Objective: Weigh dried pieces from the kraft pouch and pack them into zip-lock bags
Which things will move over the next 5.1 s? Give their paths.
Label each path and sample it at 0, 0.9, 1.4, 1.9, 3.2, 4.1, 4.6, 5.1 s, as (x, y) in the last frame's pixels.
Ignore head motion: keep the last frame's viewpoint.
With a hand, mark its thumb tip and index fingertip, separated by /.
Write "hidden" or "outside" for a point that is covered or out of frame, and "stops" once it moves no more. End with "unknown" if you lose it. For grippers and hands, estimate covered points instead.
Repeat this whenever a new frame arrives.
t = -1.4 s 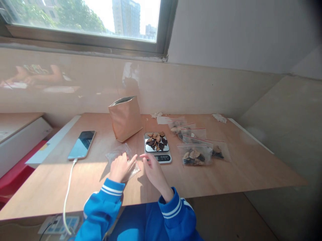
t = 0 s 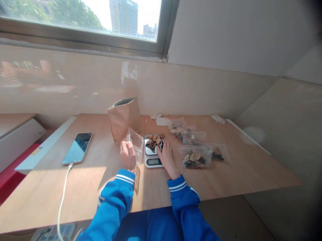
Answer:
bunch of dried brown and black slices: (154, 142) (154, 141) (154, 141) (154, 141) (152, 142) (155, 136) (133, 142) (131, 141)
right hand: (158, 147)/(162, 140) (167, 138)/(167, 140) (133, 136)/(131, 135) (168, 144)/(166, 143) (147, 137)/(142, 136) (155, 132)/(156, 139) (127, 136)/(134, 141) (149, 134)/(153, 127)

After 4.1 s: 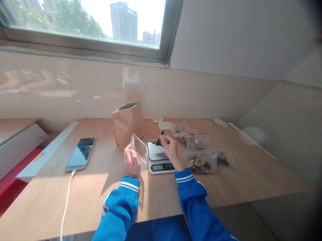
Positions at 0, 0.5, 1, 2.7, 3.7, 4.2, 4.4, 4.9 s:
clear zip-lock bag: (139, 150) (137, 149) (137, 149) (140, 149) (140, 149) (139, 149) (138, 149) (144, 155)
bunch of dried brown and black slices: (159, 141) (138, 147) (135, 146) (138, 147) (139, 147) (138, 147) (137, 147) (147, 164)
left hand: (132, 151)/(136, 151) (133, 151)/(136, 149) (129, 150)/(132, 153) (133, 150)/(135, 153) (133, 150)/(136, 153) (132, 149)/(135, 154) (130, 150)/(133, 154) (129, 161)/(132, 154)
right hand: (159, 136)/(161, 144) (131, 140)/(138, 146) (152, 138)/(156, 131) (175, 146)/(172, 145) (153, 129)/(154, 131) (148, 133)/(145, 127) (154, 137)/(151, 135) (153, 158)/(145, 154)

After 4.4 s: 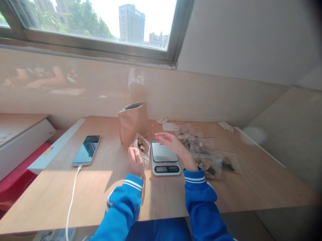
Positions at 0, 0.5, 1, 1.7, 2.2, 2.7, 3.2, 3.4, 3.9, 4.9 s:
clear zip-lock bag: (142, 149) (148, 155) (150, 164) (154, 174) (156, 173) (155, 173) (155, 173) (155, 175) stops
bunch of dried brown and black slices: (141, 147) (152, 164) (151, 170) (154, 178) (156, 178) (156, 177) (156, 178) (155, 179) (155, 180) (154, 182)
left hand: (134, 150)/(137, 153) (134, 161)/(137, 153) (137, 156)/(138, 155) (137, 161)/(140, 161) (139, 163)/(141, 162) (138, 162)/(139, 162) (142, 164)/(139, 164) (142, 165)/(139, 165) (142, 166)/(140, 164) (144, 167)/(142, 166)
right hand: (159, 138)/(156, 136) (158, 158)/(150, 155) (162, 158)/(155, 158) (172, 163)/(165, 163) (176, 164)/(171, 163) (175, 163)/(170, 164) (171, 165)/(170, 165) (171, 166)/(169, 165) (168, 167)/(166, 166) (168, 168)/(166, 168)

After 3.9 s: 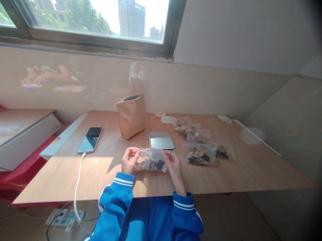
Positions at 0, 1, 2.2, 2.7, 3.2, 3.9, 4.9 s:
clear zip-lock bag: (151, 160) (150, 161) (144, 162) stops
bunch of dried brown and black slices: (151, 164) (150, 165) (143, 164) (145, 163) stops
left hand: (139, 151)/(137, 151) (141, 152)/(140, 152) (139, 153)/(139, 156) (141, 154)/(140, 158) (141, 153)/(141, 155) (139, 154)/(140, 153) (136, 154)/(135, 155)
right hand: (163, 152)/(161, 152) (163, 153)/(162, 154) (145, 155)/(145, 154) (148, 151)/(146, 156) (148, 154)/(149, 156) (144, 156)/(146, 155) (141, 154)/(144, 155)

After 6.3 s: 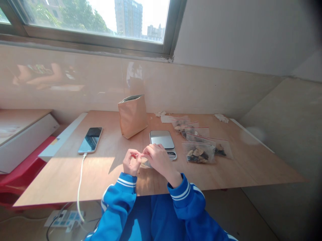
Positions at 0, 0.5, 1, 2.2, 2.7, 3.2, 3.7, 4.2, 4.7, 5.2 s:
clear zip-lock bag: (148, 162) (151, 164) (154, 163) (157, 162) (157, 163) (157, 163) (156, 165) (155, 166) (158, 162) (190, 158)
bunch of dried brown and black slices: (146, 164) (151, 166) (155, 166) (158, 166) (157, 166) (157, 167) (156, 168) (155, 169) (158, 165) (190, 165)
left hand: (140, 155)/(139, 157) (143, 155)/(143, 156) (145, 156)/(144, 157) (147, 156)/(146, 157) (151, 158)/(150, 158) (151, 158)/(151, 158) (152, 159)/(151, 160) (152, 162)/(152, 162) (155, 158)/(152, 160) (141, 143)/(151, 148)
right hand: (143, 153)/(145, 155) (148, 155)/(150, 159) (156, 155)/(156, 160) (169, 157)/(168, 158) (165, 158)/(164, 158) (164, 159)/(163, 159) (161, 158)/(160, 160) (156, 162)/(156, 161) (162, 155)/(160, 159) (202, 151)/(196, 152)

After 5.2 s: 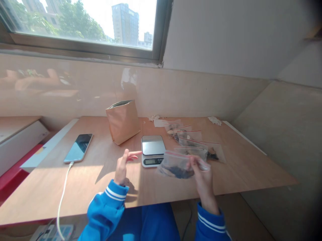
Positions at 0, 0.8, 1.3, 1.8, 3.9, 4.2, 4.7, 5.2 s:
brown kraft paper pouch: (123, 123) (127, 134) (130, 141) (124, 125) stops
clear zip-lock bag: (179, 165) (193, 167) (191, 165) (190, 165) hidden (148, 176) (147, 181) (143, 178)
smartphone with white cable: (78, 148) (78, 148) (78, 148) (78, 148) (95, 185) (96, 180) (88, 168) (90, 149)
bunch of dried brown and black slices: (179, 171) (189, 169) (187, 166) (187, 166) hidden (149, 180) (148, 184) (145, 183)
right hand: (190, 157)/(186, 158) (196, 163)/(196, 156) stops

